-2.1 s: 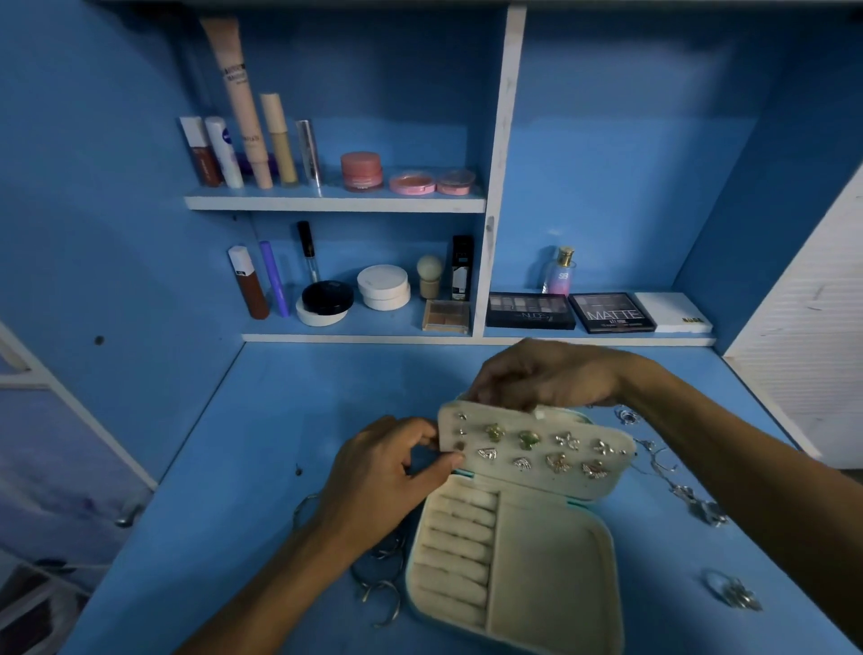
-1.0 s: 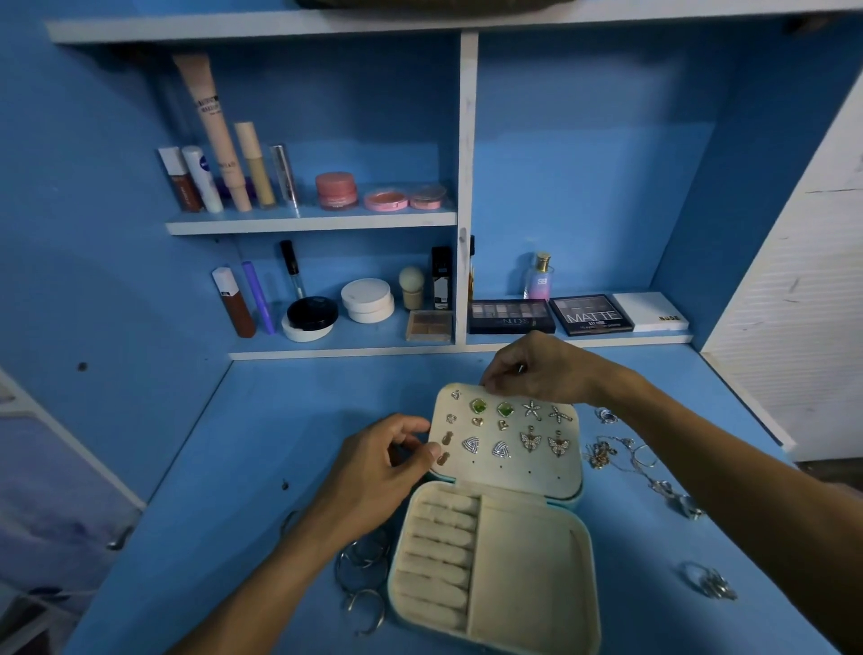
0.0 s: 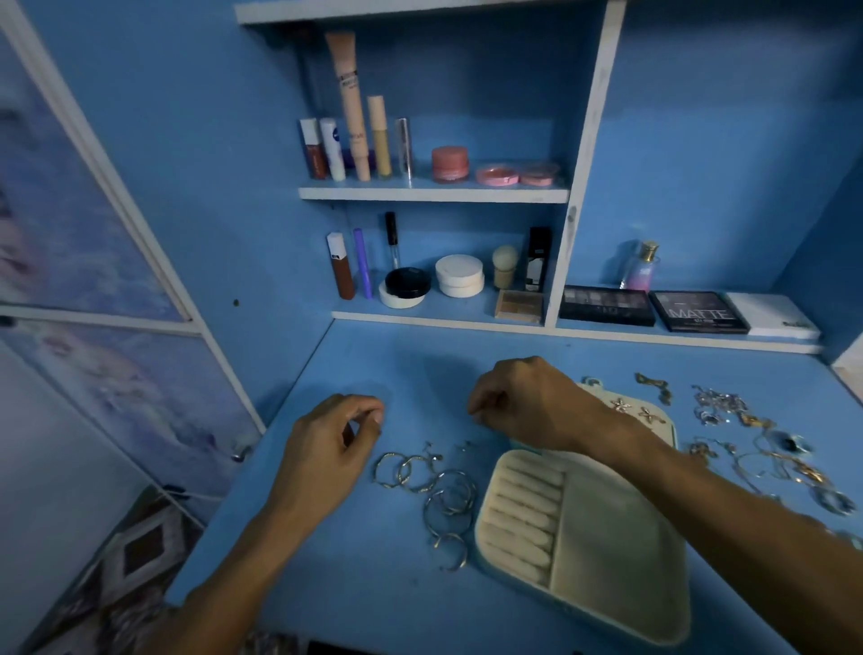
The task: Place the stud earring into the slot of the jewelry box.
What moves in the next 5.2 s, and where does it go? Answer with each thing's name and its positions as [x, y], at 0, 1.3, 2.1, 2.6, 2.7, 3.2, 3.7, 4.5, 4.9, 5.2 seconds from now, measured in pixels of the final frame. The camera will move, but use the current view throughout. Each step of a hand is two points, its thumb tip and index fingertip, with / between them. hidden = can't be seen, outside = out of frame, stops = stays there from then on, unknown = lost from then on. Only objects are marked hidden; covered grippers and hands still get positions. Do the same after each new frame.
jewelry box with hinged earring panel: [583, 513] [574, 501] [576, 495] [577, 496] [576, 496] [581, 505] stops
small stud earring: [467, 446] [578, 434] [558, 442] [557, 438] [557, 439] hidden hidden hidden hidden hidden
left hand: [371, 417]/[381, 416] [536, 382]/[536, 382] [525, 369]/[536, 365] [519, 375]/[533, 367] [518, 374]/[530, 364] [480, 384]/[493, 372] [364, 400]/[377, 388] [372, 400]/[380, 390] stops
right hand: [482, 412]/[468, 411] [594, 445]/[589, 439] [566, 439]/[561, 431] [579, 438]/[569, 442] [569, 434]/[560, 432] [532, 413]/[523, 414] [453, 404]/[445, 406] [430, 431]/[424, 435] [456, 413]/[448, 417] [457, 443]/[455, 438]

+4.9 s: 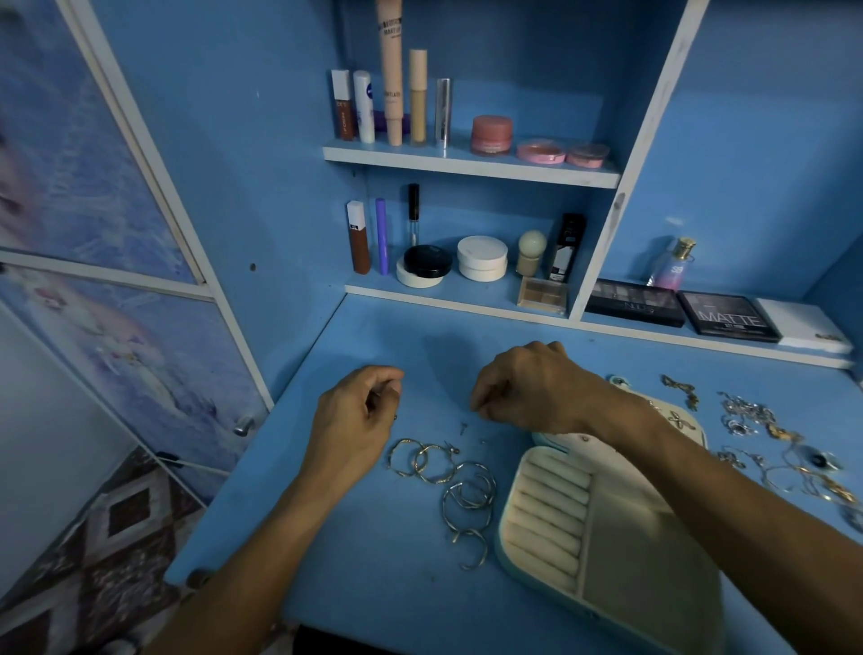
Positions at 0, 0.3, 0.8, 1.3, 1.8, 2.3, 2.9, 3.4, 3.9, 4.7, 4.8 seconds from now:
left hand: [391, 386]/[401, 375] [392, 386]/[403, 377] [412, 387]/[421, 382] [412, 388]/[423, 383] [443, 453]/[439, 408] [435, 461]/[435, 405] [375, 390]/[384, 382] [388, 394]/[395, 392] [383, 391]/[392, 388] stops
right hand: [481, 404]/[472, 407] [479, 434]/[477, 429] [492, 407]/[491, 415] [507, 416]/[501, 409] [471, 427]/[463, 428] [453, 443]/[448, 442] [458, 420]/[460, 432] [450, 396]/[438, 403] [460, 350]/[454, 353] [459, 359]/[456, 363] [461, 355]/[455, 363]

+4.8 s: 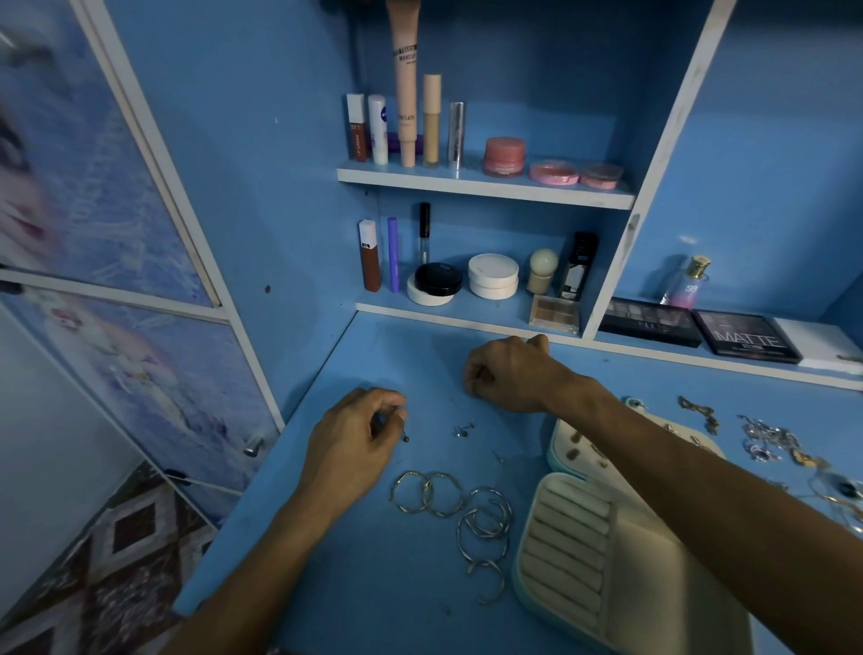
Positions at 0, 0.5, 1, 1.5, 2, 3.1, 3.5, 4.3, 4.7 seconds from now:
jewelry box with hinged earring panel: [623, 532] [623, 532] [623, 532] [623, 532] [623, 532] [630, 518] [633, 522] [658, 533] [646, 533]
tiny earring back: hidden hidden [550, 385] [615, 412] [630, 423] [703, 376] [740, 340] [660, 420] [623, 472]
left hand: [400, 411]/[404, 405] [402, 407]/[408, 402] [539, 390]/[545, 385] [617, 422]/[614, 395] [632, 431]/[615, 396] [607, 456]/[575, 388] [608, 468]/[585, 389] [632, 493]/[609, 423] [585, 482]/[584, 456]
right hand: [473, 375]/[467, 383] [483, 371]/[480, 377] [565, 390]/[550, 397] [631, 422]/[615, 419] [642, 427]/[627, 436] [717, 378]/[704, 387] [753, 335]/[734, 343] [666, 411]/[658, 419] [629, 460]/[618, 472]

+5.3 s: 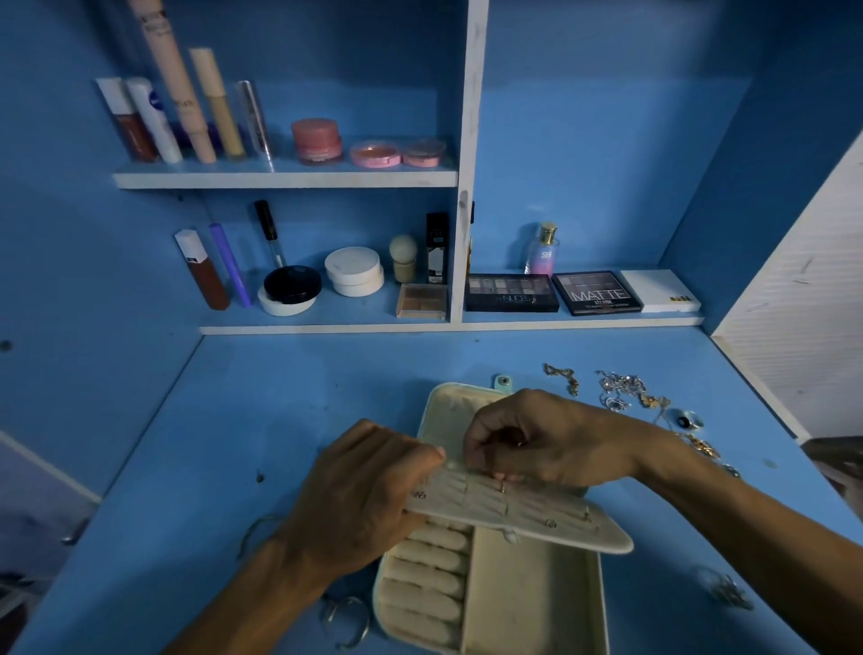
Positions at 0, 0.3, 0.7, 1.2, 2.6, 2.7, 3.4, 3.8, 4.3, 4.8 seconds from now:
left hand: [431, 474]/[431, 453] [434, 474]/[430, 452] [450, 486]/[429, 449] [455, 490]/[427, 448] [455, 488]/[429, 439] [454, 491]/[428, 444] [473, 473]/[433, 379] [471, 454]/[446, 366] [450, 428]/[436, 382] [316, 389]/[327, 383]
right hand: [477, 455]/[469, 468] [476, 457]/[467, 468] [472, 454]/[463, 465] [483, 458]/[467, 464] [463, 469]/[460, 478] [461, 465]/[461, 476] [513, 351]/[495, 373] [515, 361]/[503, 373] [515, 379]/[498, 384] [511, 381]/[496, 387]

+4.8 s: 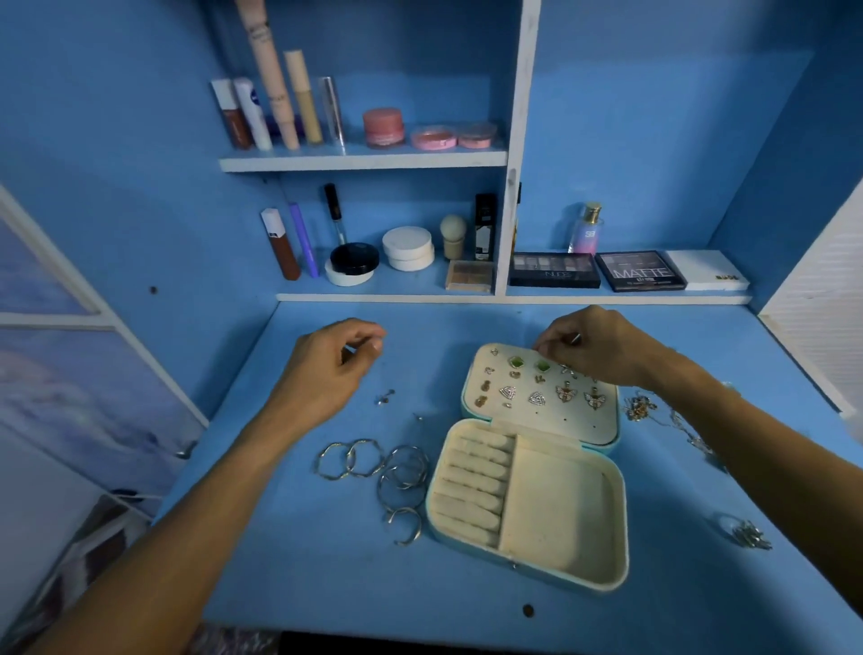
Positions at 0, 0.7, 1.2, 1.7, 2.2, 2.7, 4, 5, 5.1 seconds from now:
small stud earring: [382, 401] [377, 399] [376, 387] [494, 391] [394, 354] [328, 360] [497, 385] [545, 410] [543, 410]
left hand: [376, 341]/[384, 337] [381, 401]/[381, 390] [372, 381]/[375, 384] [491, 391]/[495, 386] [390, 358]/[392, 352] [325, 369]/[327, 361] [491, 385]/[498, 386] [547, 409]/[544, 407] [541, 408]/[540, 407]
right hand: [547, 345]/[534, 350] [530, 342]/[515, 344] [539, 344]/[526, 350] [562, 345]/[545, 351] [523, 335]/[509, 339] [391, 342]/[387, 343] [554, 344]/[552, 355] [587, 319]/[575, 327] [586, 318]/[574, 326]

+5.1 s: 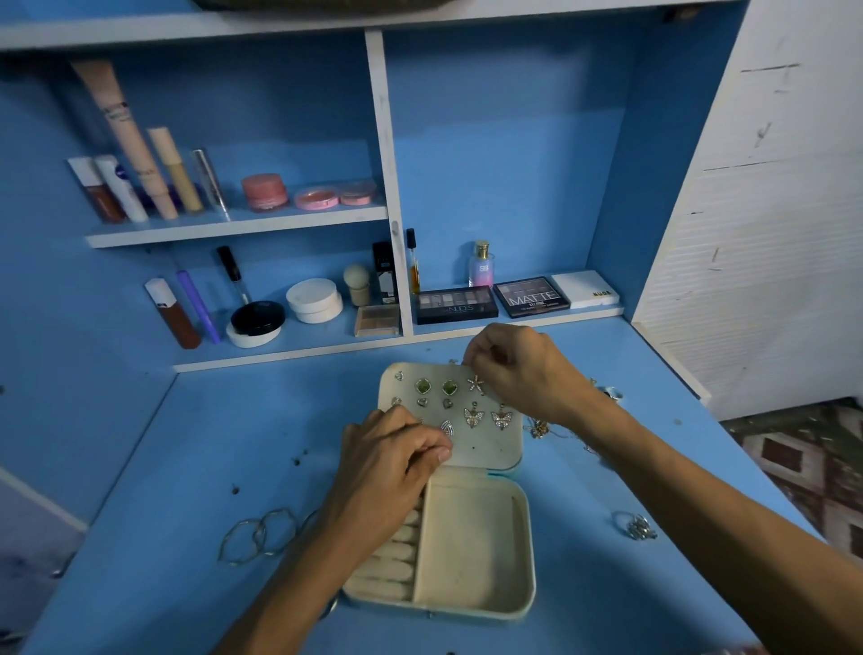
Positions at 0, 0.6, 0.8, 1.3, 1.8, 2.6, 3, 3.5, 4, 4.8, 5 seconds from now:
left hand: [445, 446]/[448, 444] [433, 449]/[436, 449] [439, 445]/[441, 446] [450, 451]/[386, 391] [452, 456]/[372, 376] [445, 457]/[393, 397] [446, 464]/[400, 402] [443, 464]/[399, 403] [445, 461]/[398, 395] [444, 459]/[397, 388] [444, 459]/[397, 388]
right hand: [477, 352]/[468, 361] [472, 351]/[461, 359] [473, 351]/[462, 361] [479, 352]/[466, 362] [467, 352]/[465, 368] [441, 437]/[437, 448] [447, 435]/[443, 445] [440, 439]/[438, 449] [448, 443]/[439, 447] [432, 452]/[445, 454] [435, 450]/[440, 455]

